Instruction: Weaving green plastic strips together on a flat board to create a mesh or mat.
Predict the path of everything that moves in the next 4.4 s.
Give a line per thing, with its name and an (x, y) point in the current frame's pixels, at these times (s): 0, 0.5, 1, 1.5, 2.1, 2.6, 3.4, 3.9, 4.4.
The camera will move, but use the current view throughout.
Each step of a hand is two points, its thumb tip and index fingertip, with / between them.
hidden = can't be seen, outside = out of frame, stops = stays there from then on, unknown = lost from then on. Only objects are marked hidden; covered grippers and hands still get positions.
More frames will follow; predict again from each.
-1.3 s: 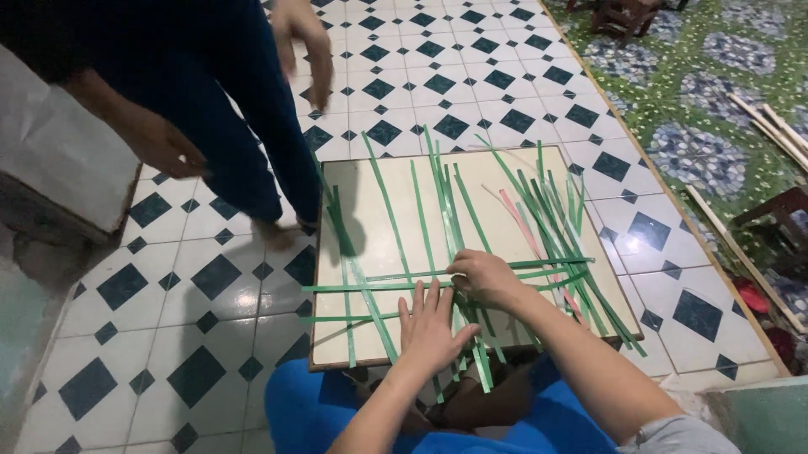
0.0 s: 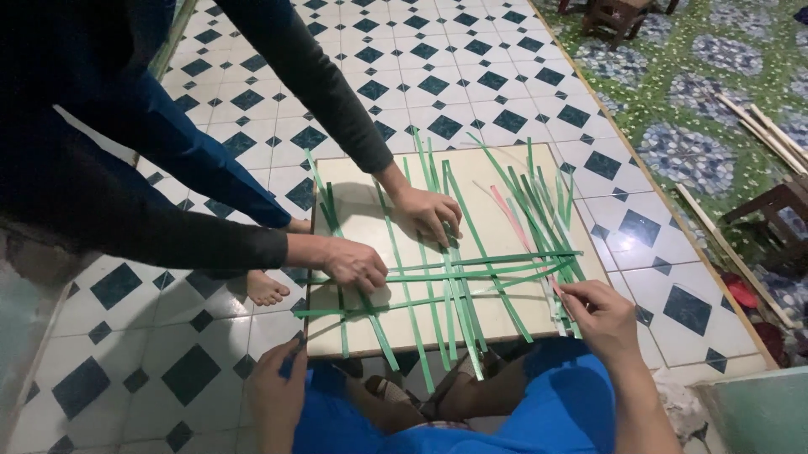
long green plastic strip: (437, 300) (437, 300) (437, 300) (436, 302) (436, 304) (443, 298) (454, 296) (447, 299) (446, 296)
left hand: (302, 352)/(295, 343) (310, 356)/(306, 342) (334, 337)/(330, 327) (334, 326)/(335, 319) (424, 336)/(421, 328) (417, 336)/(414, 321) (346, 317)/(351, 320) (341, 319)/(337, 316) (340, 340)/(342, 344)
right hand: (561, 295)/(557, 286) (509, 326)/(505, 321) (501, 323)/(497, 318) (499, 303)/(494, 297) (483, 297)/(486, 293) (485, 290)/(485, 289) (486, 289)/(486, 291) stops

